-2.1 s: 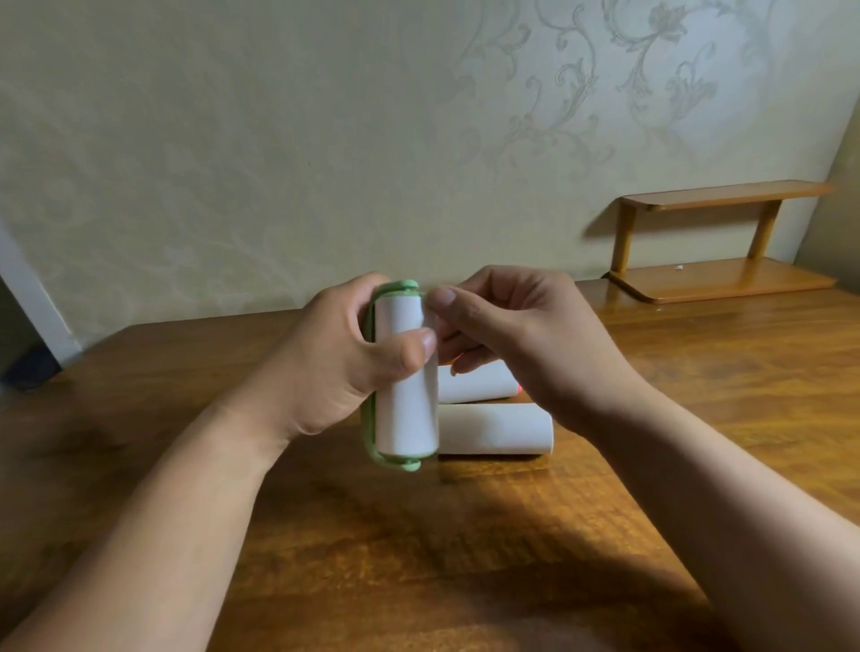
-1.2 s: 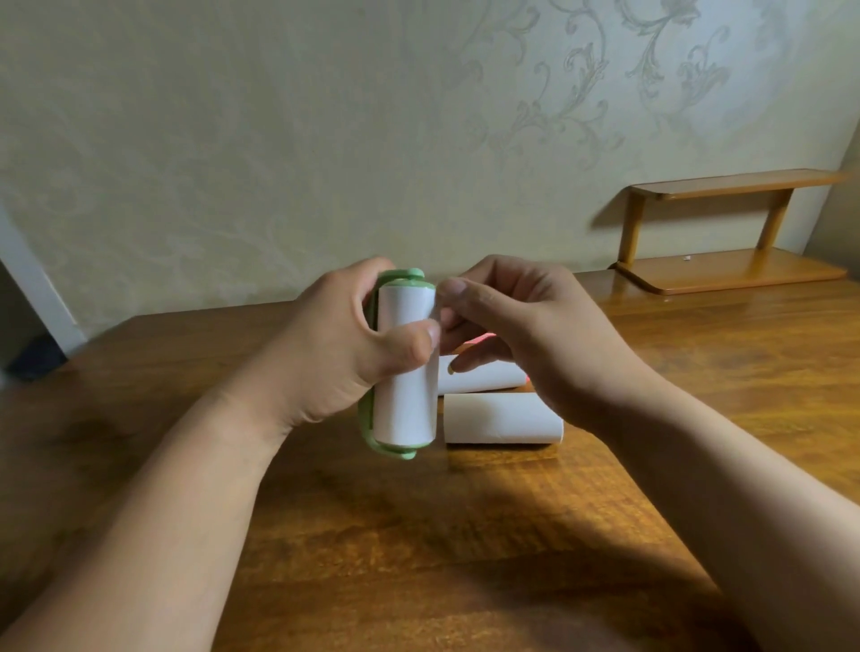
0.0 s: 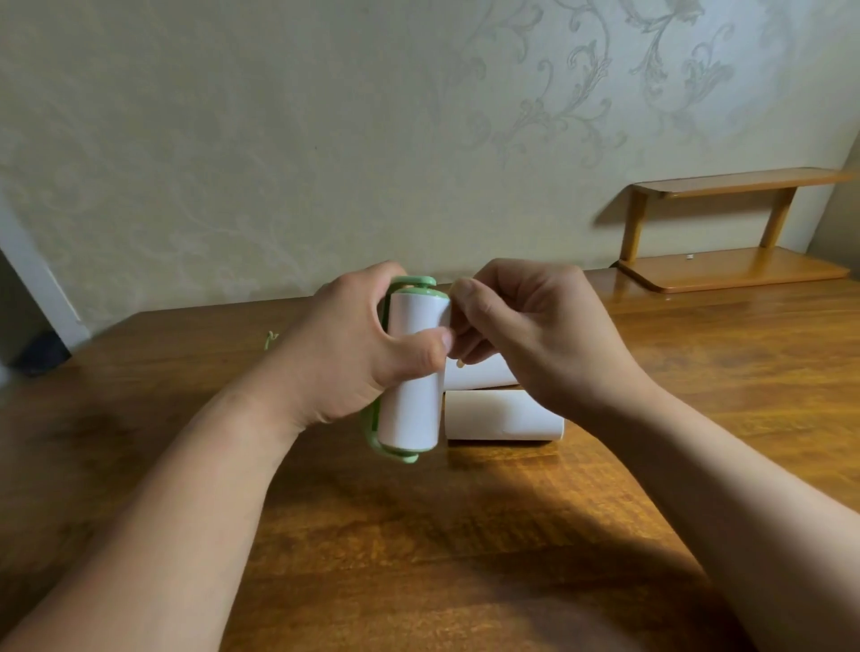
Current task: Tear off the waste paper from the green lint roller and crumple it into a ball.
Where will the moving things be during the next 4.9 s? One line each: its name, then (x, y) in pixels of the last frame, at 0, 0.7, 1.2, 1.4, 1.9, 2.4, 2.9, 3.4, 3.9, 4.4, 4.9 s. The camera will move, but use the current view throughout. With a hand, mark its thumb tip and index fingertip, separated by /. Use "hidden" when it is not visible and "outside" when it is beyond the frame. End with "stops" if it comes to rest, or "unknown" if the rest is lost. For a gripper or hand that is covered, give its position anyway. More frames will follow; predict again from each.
green lint roller: (410, 370) (394, 380) (406, 303) (387, 254) (453, 293) (431, 269) (459, 247) (453, 271) (456, 281) (437, 294) (436, 273)
left hand: (454, 338)/(422, 319) (443, 349)/(416, 329) (432, 259)/(392, 266) (385, 209)/(355, 217) (393, 227)/(423, 269) (418, 263)/(424, 253) (432, 231)/(458, 238) (511, 321)/(434, 260) (413, 241)/(427, 252) (429, 235)/(402, 263) (434, 253)/(412, 263)
right hand: (470, 295)/(462, 328) (460, 305)/(455, 335) (461, 274)/(434, 288) (430, 303)/(426, 279) (502, 258)/(465, 262) (535, 229)/(539, 222) (466, 256)/(455, 306) (466, 274)/(466, 314) (468, 266)/(428, 295) (445, 303)/(418, 316) (471, 280)/(443, 312)

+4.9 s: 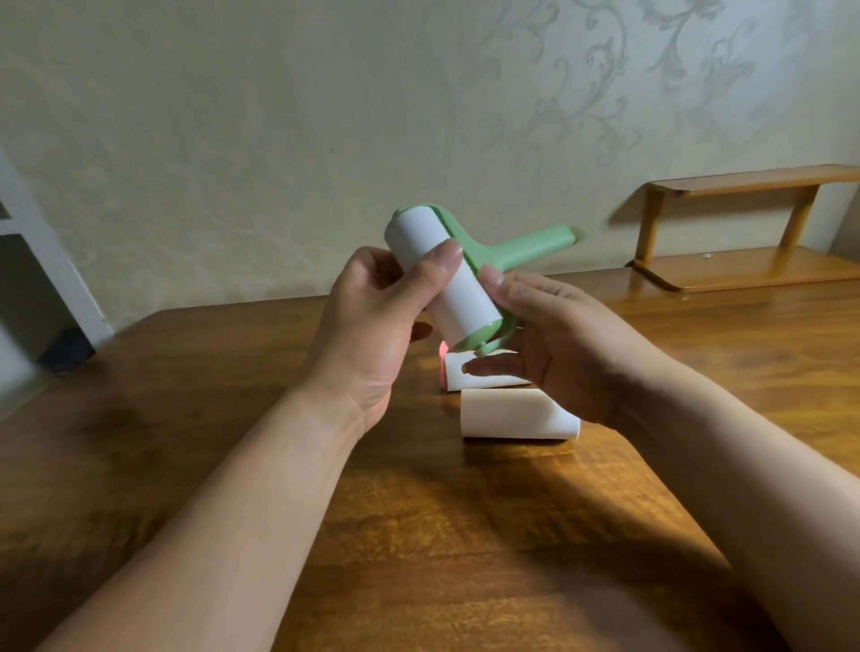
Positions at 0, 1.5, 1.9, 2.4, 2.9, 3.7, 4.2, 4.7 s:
green lint roller: (453, 273) (467, 278) (479, 287) (463, 285) (458, 278) (477, 243) (502, 240) (513, 226)
left hand: (452, 253)/(429, 263) (490, 259)/(425, 252) (468, 261)/(429, 235) (479, 250)/(410, 243) (401, 244)/(417, 241) (438, 257)/(462, 259) (464, 240)/(436, 258) (481, 284)/(455, 247)
right hand: (489, 279)/(459, 311) (484, 296)/(442, 320) (500, 276)/(429, 308) (474, 288)/(439, 308) (492, 274)/(442, 303) (505, 259)/(474, 280) (500, 265)/(476, 270) (505, 254)/(485, 247)

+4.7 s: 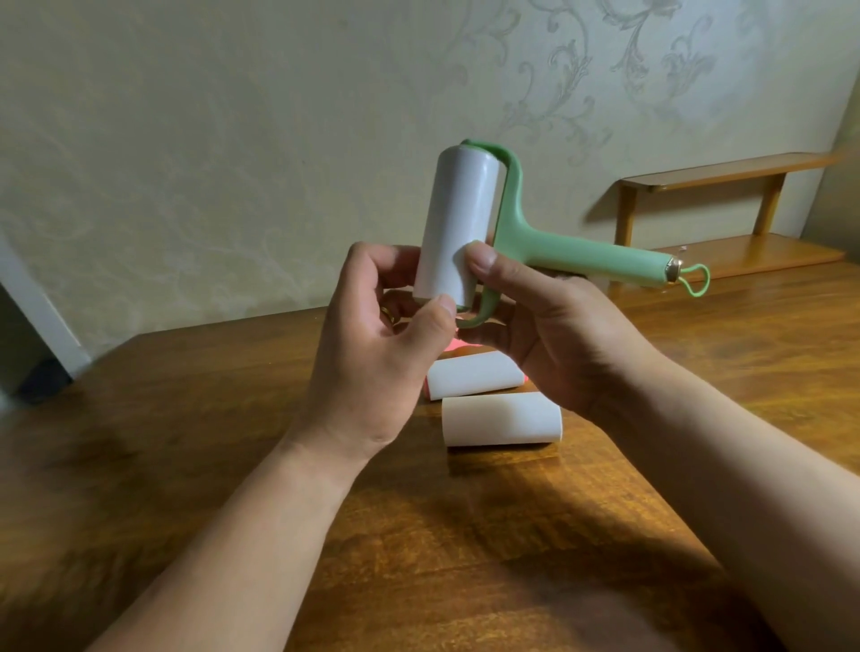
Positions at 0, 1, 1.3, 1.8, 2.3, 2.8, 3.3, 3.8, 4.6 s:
green lint roller: (478, 233) (479, 235) (482, 237) (493, 241) (493, 240) (485, 243) (484, 247) (471, 259) (487, 273)
left hand: (449, 293)/(423, 257) (439, 285)/(432, 261) (410, 284)/(433, 259) (438, 305)/(432, 304) (430, 299)/(418, 296) (433, 313)/(434, 320) (459, 289)/(423, 288) (460, 309)/(414, 293) (397, 278)/(393, 313)
right hand: (473, 261)/(454, 255) (476, 262)/(458, 260) (481, 261)/(469, 261) (484, 259)/(484, 258) (483, 261)/(484, 261) (475, 266)/(480, 268) (478, 267)/(474, 265) (471, 259)/(452, 279) (495, 255)/(484, 269)

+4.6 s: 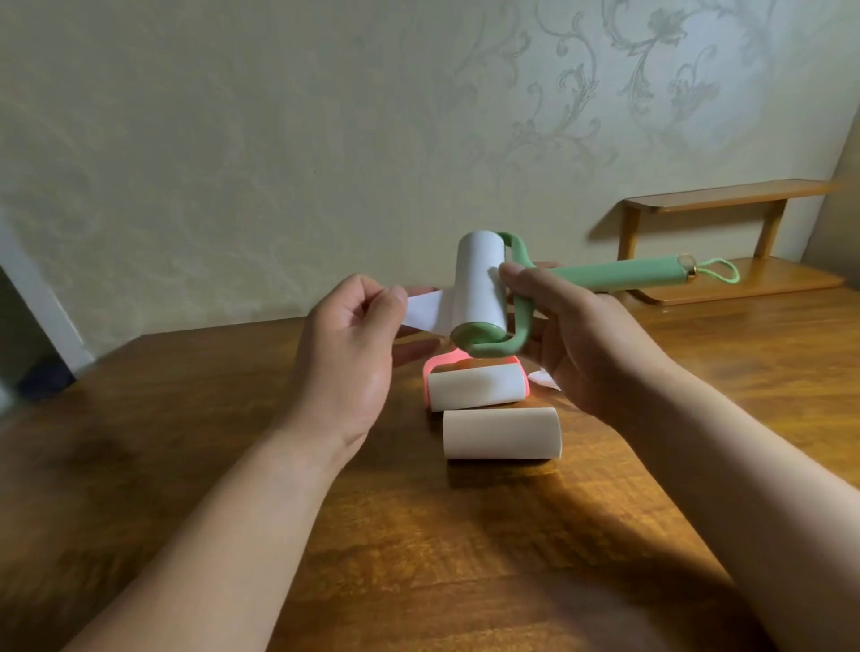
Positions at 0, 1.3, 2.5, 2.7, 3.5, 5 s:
green lint roller: (492, 289) (489, 302) (511, 300) (498, 305) (366, 361) (334, 404)
white lint roller sheet: (427, 312) (406, 323) (396, 331) (408, 345) hidden (408, 340)
crumpled white paper scrap: (546, 380) (546, 380) (546, 380) (546, 380) hidden (559, 352)
left hand: (404, 292)/(399, 326) (393, 312)/(374, 326) (405, 339)/(393, 297) (442, 308)/(439, 312) (351, 336)/(348, 374) (401, 338)/(426, 326)
right hand: (501, 272)/(488, 285) (514, 268)/(513, 272) (533, 254)/(527, 266) (521, 257)/(509, 269) (478, 313)/(459, 296) (569, 354)/(554, 336)

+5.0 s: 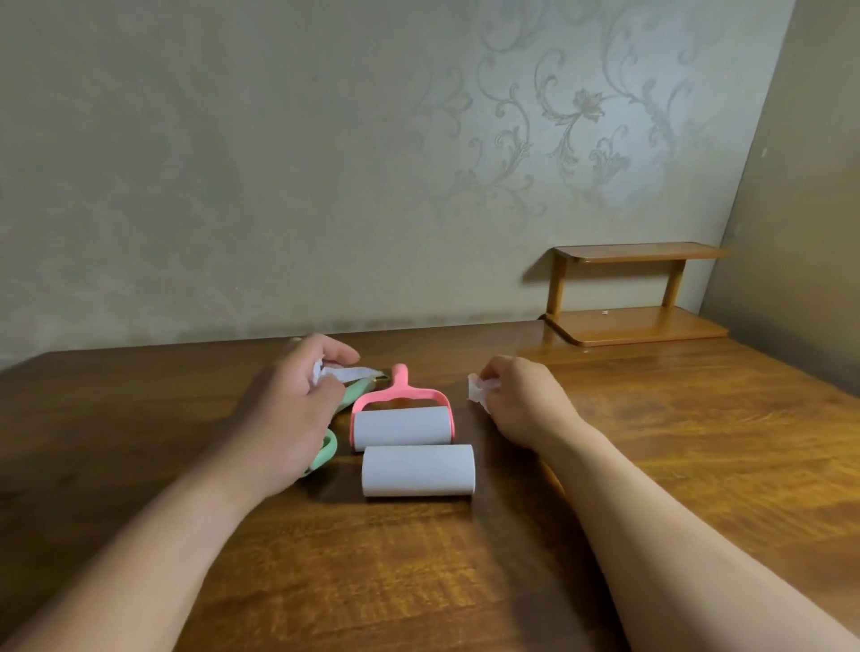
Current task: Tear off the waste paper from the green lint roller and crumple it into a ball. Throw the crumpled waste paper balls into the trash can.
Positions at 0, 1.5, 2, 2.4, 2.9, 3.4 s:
white lint roller sheet: (336, 374) (347, 387) outside hidden hidden hidden
crumpled white paper scrap: (480, 391) (352, 403) hidden hidden hidden hidden
left hand: (330, 372)/(355, 361) (392, 398)/(386, 338) outside unknown
right hand: (495, 390)/(483, 373) (354, 393)/(324, 392) (9, 538)/outside unknown

